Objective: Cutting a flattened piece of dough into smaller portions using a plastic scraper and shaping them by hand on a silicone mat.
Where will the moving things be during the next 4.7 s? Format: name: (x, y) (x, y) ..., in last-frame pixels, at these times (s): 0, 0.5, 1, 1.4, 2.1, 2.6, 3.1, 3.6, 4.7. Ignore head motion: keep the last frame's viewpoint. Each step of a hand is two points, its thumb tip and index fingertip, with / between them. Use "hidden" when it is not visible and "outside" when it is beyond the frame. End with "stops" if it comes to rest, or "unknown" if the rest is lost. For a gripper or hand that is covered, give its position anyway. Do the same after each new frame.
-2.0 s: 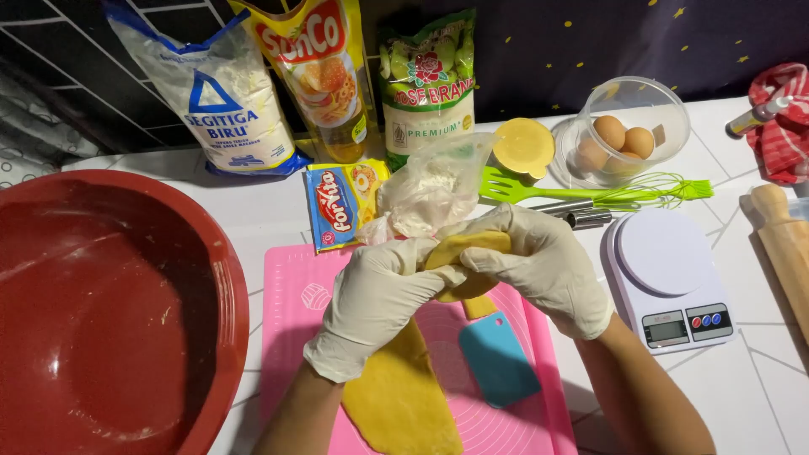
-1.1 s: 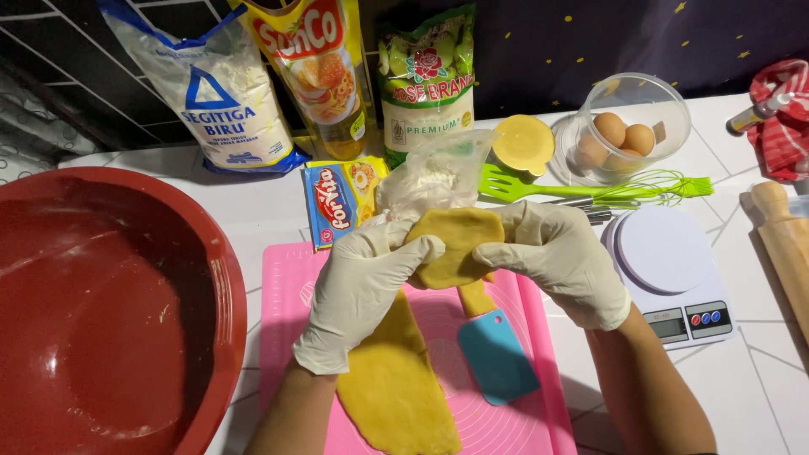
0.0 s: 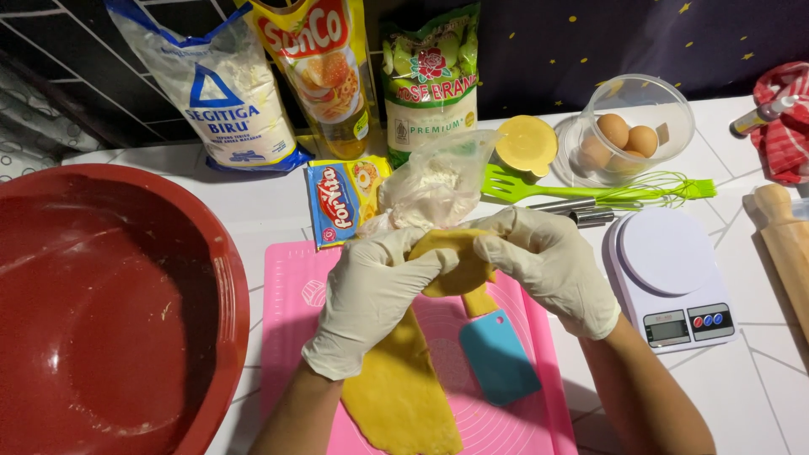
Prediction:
small round dough piece: (455, 260) (456, 261) (455, 260) (447, 245) (458, 256) (464, 241) (468, 239) (455, 242) (447, 234)
left hand: (446, 255)/(442, 255) (447, 265)/(438, 254) (443, 241)/(437, 231) (427, 252)/(419, 237) (439, 256)/(435, 243) (449, 253)/(441, 230) (450, 258)/(443, 236) (444, 249)/(436, 219) (454, 239)/(445, 211)
right hand: (479, 241)/(469, 245) (444, 254)/(445, 241) (474, 253)/(479, 235) (455, 253)/(459, 226) (469, 231)/(468, 218) (466, 226)/(467, 206) (453, 239)/(456, 209) (444, 253)/(452, 204) (448, 219)/(446, 203)

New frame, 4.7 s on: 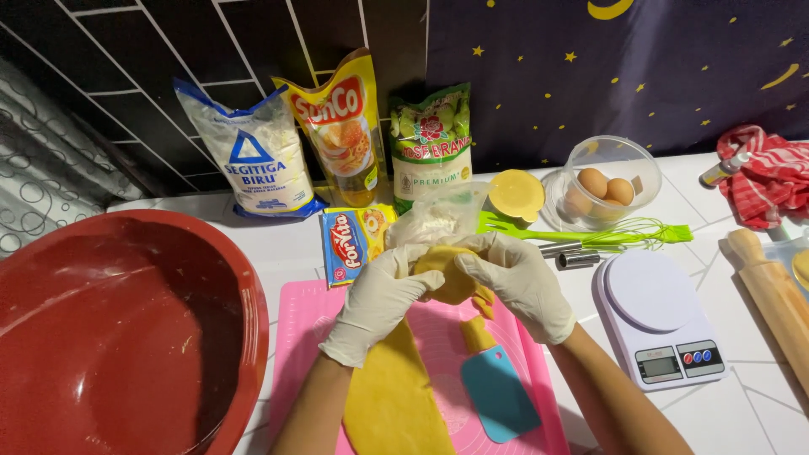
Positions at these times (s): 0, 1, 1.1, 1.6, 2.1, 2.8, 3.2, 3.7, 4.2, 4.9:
small round dough piece: (446, 273) (448, 292) (449, 299) (448, 307) (442, 312) (453, 320) (450, 316) (451, 297) (448, 307) (445, 297)
left hand: (452, 278)/(444, 253) (452, 285)/(448, 260) (453, 291)/(449, 268) (453, 320)/(443, 284) (437, 309)/(434, 289) (444, 312)/(443, 300) (439, 306)/(439, 297) (439, 300)/(436, 287) (428, 299)/(429, 289) (430, 287)/(427, 273)
right hand: (446, 259)/(444, 246) (434, 270)/(431, 264) (452, 280)/(446, 278) (451, 290)/(447, 283) (429, 307)/(427, 287) (448, 300)/(447, 295) (453, 286)/(450, 295) (442, 292)/(441, 276) (452, 300)/(450, 287) (460, 297)/(460, 289)

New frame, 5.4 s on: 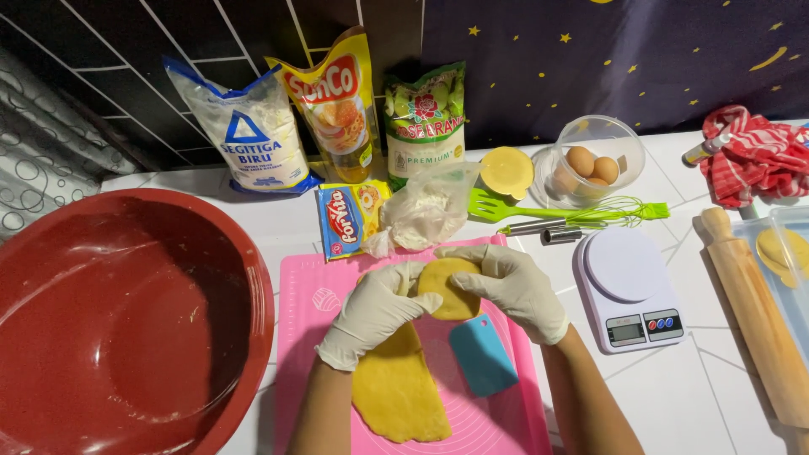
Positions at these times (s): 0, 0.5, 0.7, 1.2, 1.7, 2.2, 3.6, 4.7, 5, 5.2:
small round dough piece: (449, 288) (454, 284) (456, 296) (432, 306) (436, 304) (434, 285) (427, 280) stops
round yellow plastic mold: (507, 169) (507, 169) (507, 169) (507, 169) (507, 169) (507, 169) (513, 170) (400, 304) stops
left hand: (450, 299)/(447, 269) (459, 288)/(457, 262) (438, 272)/(439, 246) (407, 289)/(421, 274) (417, 296)/(420, 272) (371, 308)/(377, 279) (369, 296)/(393, 278) (372, 302)/(389, 284) stops
right hand: (440, 279)/(437, 255) (459, 256)/(454, 248) (460, 262)/(454, 253) (483, 243)/(477, 241) (440, 283)/(442, 270) (444, 263)/(447, 264) (497, 193)/(522, 164) (486, 263)/(484, 254) (463, 197)/(458, 194) (434, 191)/(435, 190)

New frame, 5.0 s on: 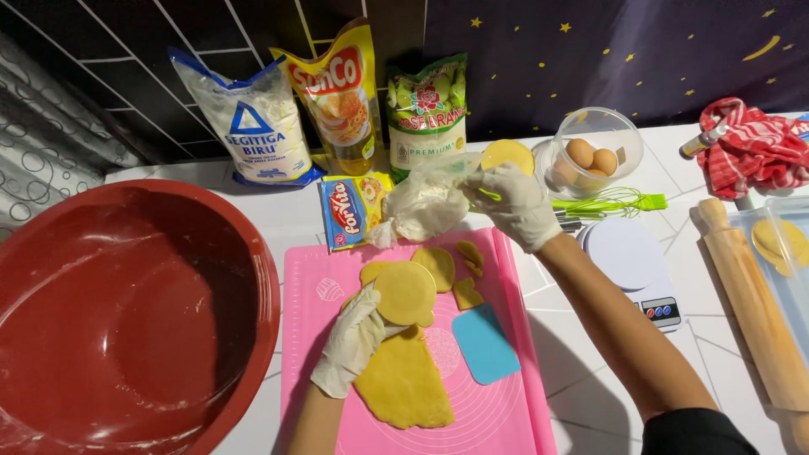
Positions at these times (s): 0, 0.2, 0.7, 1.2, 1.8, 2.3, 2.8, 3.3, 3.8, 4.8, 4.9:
round yellow plastic mold: (406, 292) (405, 294) (405, 294) (404, 293) (413, 284) (411, 289) (415, 281) (414, 289) stops
left hand: (377, 292)/(394, 273) (376, 295)/(389, 276) (377, 293)/(390, 273) (375, 293)/(390, 270) (384, 284)/(395, 259) (384, 289)/(396, 263) (389, 283)/(400, 258) (390, 288)/(398, 264) (411, 293)/(412, 269) (393, 298)/(401, 275) (391, 298)/(400, 274)
right hand: (465, 186)/(460, 184) (436, 181)/(436, 180) (431, 188)/(431, 190) (441, 184)/(440, 180) (433, 195)/(440, 197) (438, 185)/(436, 177) (428, 259)/(425, 248) (416, 297)/(401, 280) (421, 307)/(426, 241) (422, 343)/(400, 301) (430, 328)/(409, 292)

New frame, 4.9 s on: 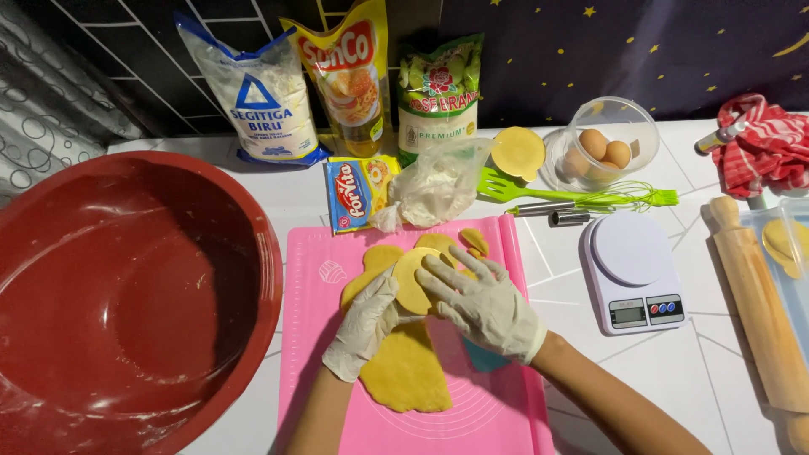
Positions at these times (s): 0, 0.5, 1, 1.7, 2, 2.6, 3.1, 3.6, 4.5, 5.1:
round yellow plastic mold: (423, 279) (421, 279) (422, 281) (422, 280) (420, 275) (423, 279) (422, 277) (426, 290) (419, 281) (430, 295)
right hand: (434, 315)/(414, 278) (446, 172)/(445, 167) (441, 173)/(441, 167) (454, 171)/(454, 160) (461, 191)/(458, 180) (422, 307)/(406, 290) (426, 347)/(407, 296) (425, 343)/(412, 285) (435, 352)/(422, 303) (436, 337)/(426, 286)

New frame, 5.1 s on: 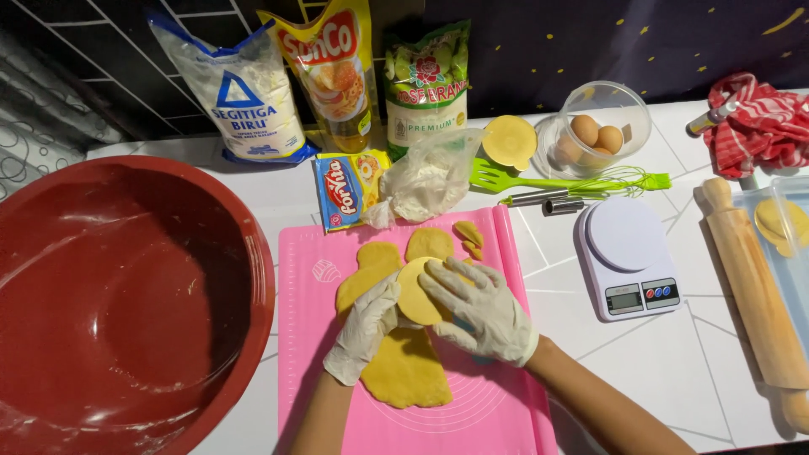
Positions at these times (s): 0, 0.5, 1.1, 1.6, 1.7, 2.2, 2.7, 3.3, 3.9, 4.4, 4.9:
small round dough piece: (430, 244) (430, 244) (432, 245) (430, 251) (431, 252) (417, 267) (408, 279) (415, 279) (440, 281) (617, 244) (768, 238)
round yellow plastic mold: (426, 289) (418, 284) (391, 268) (388, 267) (389, 267) (391, 271) (405, 286) (414, 285) (438, 285) (610, 246) (755, 241)
left hand: (394, 284)/(397, 264) (383, 280)/(386, 260) (365, 266)/(366, 248) (362, 264)/(359, 244) (362, 263)/(357, 242) (367, 273)/(367, 257) (394, 272)/(392, 249) (404, 277)/(400, 259) (405, 263)/(411, 261) (448, 282)/(455, 294) (452, 283)/(443, 324)
right hand: (433, 332)/(420, 282) (440, 329)/(417, 297) (432, 266)/(440, 226) (429, 256)/(432, 228) (431, 255)/(431, 236) (426, 252)/(422, 241) (409, 261)/(414, 252) (408, 280)/(412, 257) (466, 292)/(459, 253) (635, 254)/(624, 229) (792, 266)/(783, 237)

